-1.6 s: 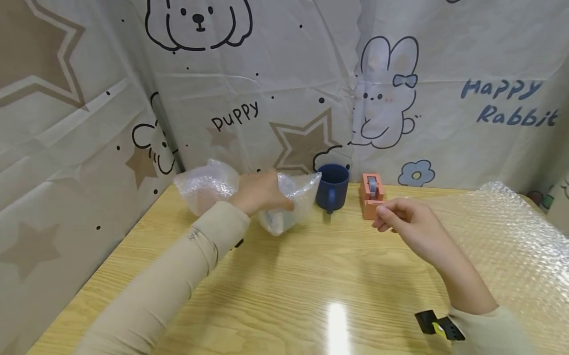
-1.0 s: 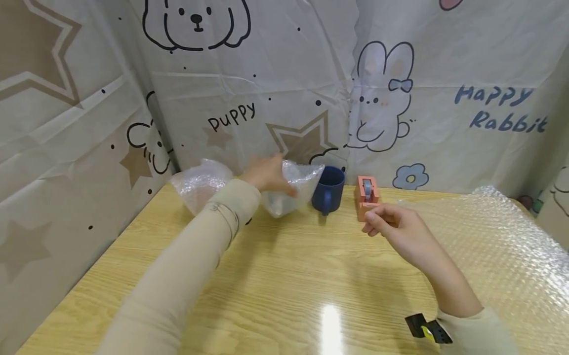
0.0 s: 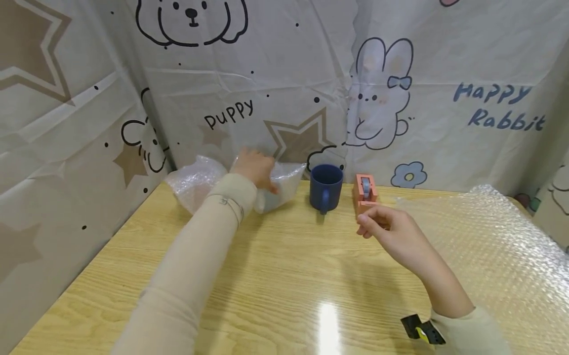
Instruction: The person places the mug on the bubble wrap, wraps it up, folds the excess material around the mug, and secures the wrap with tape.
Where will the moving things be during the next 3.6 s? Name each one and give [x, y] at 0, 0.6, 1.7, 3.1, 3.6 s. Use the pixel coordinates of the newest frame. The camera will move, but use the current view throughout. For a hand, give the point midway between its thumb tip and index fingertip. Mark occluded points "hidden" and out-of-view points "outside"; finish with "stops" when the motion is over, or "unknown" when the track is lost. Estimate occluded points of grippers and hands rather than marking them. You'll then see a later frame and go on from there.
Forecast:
clear bubble wrap sheet: [501, 261] [501, 261] [501, 261] [500, 247] [502, 251]
left hand: [270, 181] [274, 175] [277, 222] [273, 231] [272, 232]
right hand: [349, 220] [345, 221] [347, 217] [417, 275] [427, 267]

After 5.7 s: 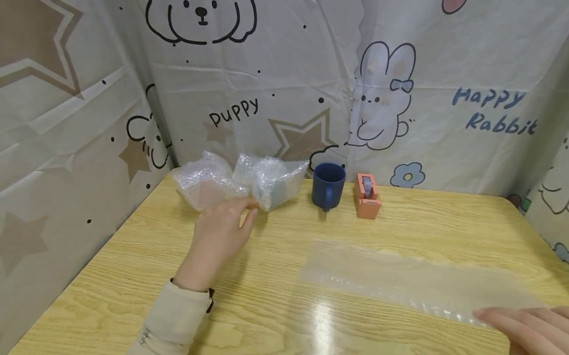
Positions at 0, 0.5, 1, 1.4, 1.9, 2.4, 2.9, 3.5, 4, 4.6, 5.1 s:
clear bubble wrap sheet: [409, 288] [385, 274] [374, 271] [372, 275] [369, 278] [365, 277] [373, 277] stops
left hand: [253, 207] [251, 206] [252, 208] [254, 210] [254, 211] [256, 213] [259, 215] [267, 220] [283, 217] [326, 176] [329, 174]
right hand: [456, 329] [410, 340] [378, 338] [379, 343] [385, 349] [384, 340] [374, 282] [385, 210] [456, 179] [487, 181] [481, 180]

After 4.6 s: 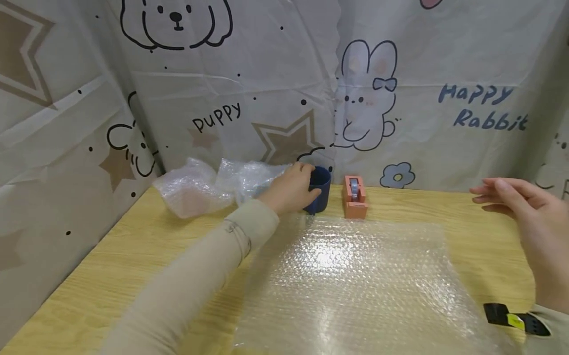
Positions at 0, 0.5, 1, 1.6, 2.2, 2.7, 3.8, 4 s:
dark blue mug: [318, 189] [320, 190] [325, 177] [332, 173] [351, 230] [364, 269] [359, 278] [359, 278]
left hand: [310, 179] [315, 177] [320, 172] [329, 172] [352, 227] [356, 255] [351, 255] [324, 227]
right hand: [472, 181] [464, 181] [457, 182] [455, 182] [446, 185] [440, 187] stops

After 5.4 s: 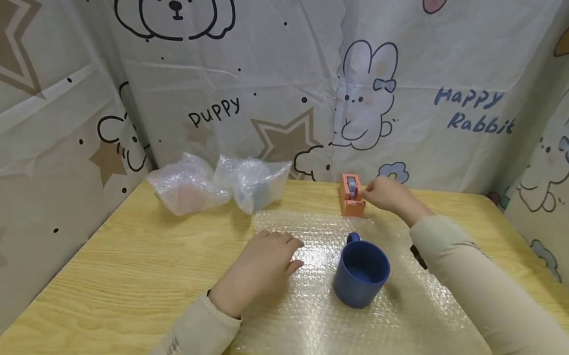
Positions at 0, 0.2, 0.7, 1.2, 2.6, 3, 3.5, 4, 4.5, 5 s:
left hand: [294, 251] [295, 252] [296, 254] [295, 258] [297, 263] stops
right hand: [355, 199] [349, 200] [347, 200] [346, 196] [351, 206] [350, 210] [349, 217] stops

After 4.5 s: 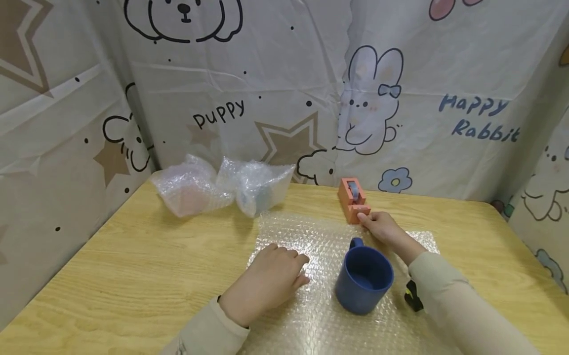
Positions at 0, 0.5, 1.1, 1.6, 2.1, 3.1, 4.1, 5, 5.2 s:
left hand: [299, 269] [299, 268] [296, 270] [295, 266] [281, 253] [260, 245] [260, 244] [267, 228] [274, 230]
right hand: [352, 222] [353, 221] [352, 222] [360, 223] [403, 225] [423, 238] [368, 280] [370, 294] [370, 294]

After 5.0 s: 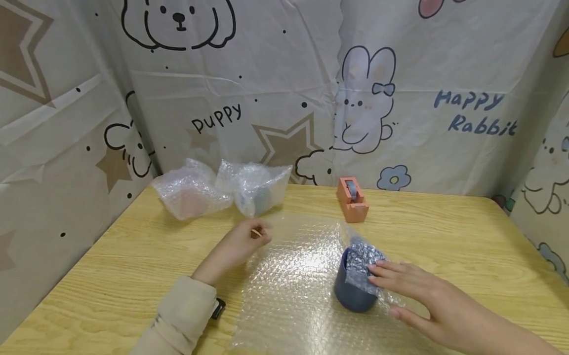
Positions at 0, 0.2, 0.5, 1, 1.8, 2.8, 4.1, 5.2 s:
clear bubble wrap sheet: [320, 292] [320, 292] [318, 294] [318, 294] [361, 301] [368, 307] [365, 308] [354, 302]
left hand: [266, 228] [272, 230] [284, 233] [302, 242] [359, 283] [350, 283] [351, 285] [347, 286]

